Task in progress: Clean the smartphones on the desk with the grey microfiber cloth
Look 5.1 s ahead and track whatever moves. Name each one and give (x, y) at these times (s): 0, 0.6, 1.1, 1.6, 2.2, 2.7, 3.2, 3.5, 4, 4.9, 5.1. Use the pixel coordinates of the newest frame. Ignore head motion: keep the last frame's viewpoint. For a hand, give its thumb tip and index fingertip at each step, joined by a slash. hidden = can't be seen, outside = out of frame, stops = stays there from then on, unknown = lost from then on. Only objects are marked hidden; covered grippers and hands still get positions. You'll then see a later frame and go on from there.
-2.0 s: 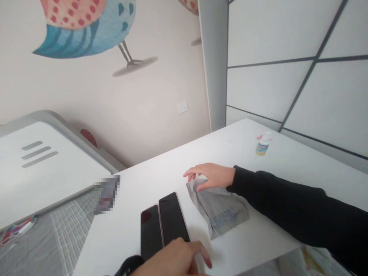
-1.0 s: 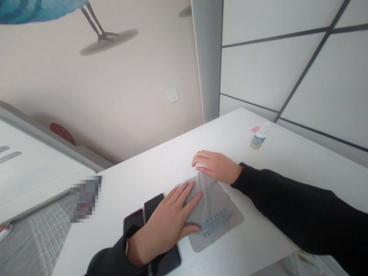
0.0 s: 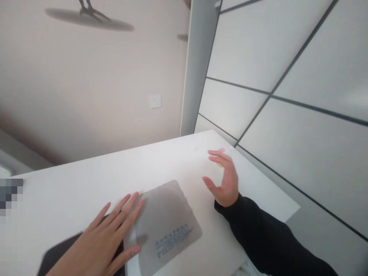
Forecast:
grey microfiber cloth: (166, 225) (166, 225) (166, 225) (166, 225) (166, 225) (166, 225) (166, 225) (166, 225) (166, 225) (164, 188) (114, 249)
small white spray bottle: (213, 163) (194, 171) (188, 186) (190, 203) (195, 208) (199, 208) (212, 165) (211, 154) (205, 161) stops
black smartphone with square corners: (106, 245) (106, 245) (106, 245) (106, 245) (106, 245) (106, 245) (106, 245) (106, 245) (106, 245) (117, 257) outside
black smartphone in clear case: (59, 256) (59, 256) (59, 256) (59, 256) (59, 256) (59, 256) (59, 256) (59, 256) outside outside outside
left hand: (139, 244)/(145, 206) (111, 256)/(121, 214) unknown
right hand: (204, 174)/(210, 157) (189, 172)/(188, 156) (184, 182)/(177, 166) (187, 209)/(171, 199) (193, 206)/(174, 208) (196, 203)/(180, 208) (201, 172)/(198, 164) (202, 155)/(207, 153) (200, 174)/(201, 170) (178, 180)/(186, 190) outside/(126, 245)

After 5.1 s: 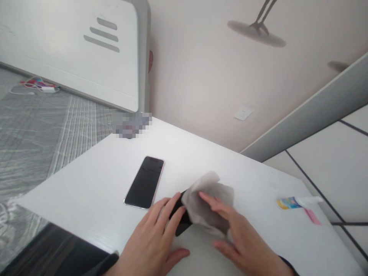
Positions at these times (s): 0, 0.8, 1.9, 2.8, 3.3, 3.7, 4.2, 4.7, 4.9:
grey microfiber cloth: (208, 202) (196, 198) (189, 203) (202, 201) (203, 192) (204, 196) (193, 207) (198, 204) (203, 200)
black smartphone with square corners: (183, 215) (181, 223) (202, 196) (182, 219) (187, 212) (186, 213) (209, 197) (197, 205) (184, 213)
left hand: (184, 244)/(184, 211) (181, 223)/(179, 190) (182, 222)/(177, 187) (181, 224)/(181, 187) (181, 225)/(182, 188) (179, 224)/(182, 189) (170, 224)/(183, 189) (174, 222)/(183, 189) (178, 223)/(182, 189)
right hand: (218, 237)/(215, 207) (191, 241)/(188, 195) (172, 271)/(171, 205) (198, 245)/(195, 199) (195, 231)/(195, 191) (194, 232)/(194, 192) outside/(175, 210) (184, 253)/(186, 197) (185, 254)/(190, 194)

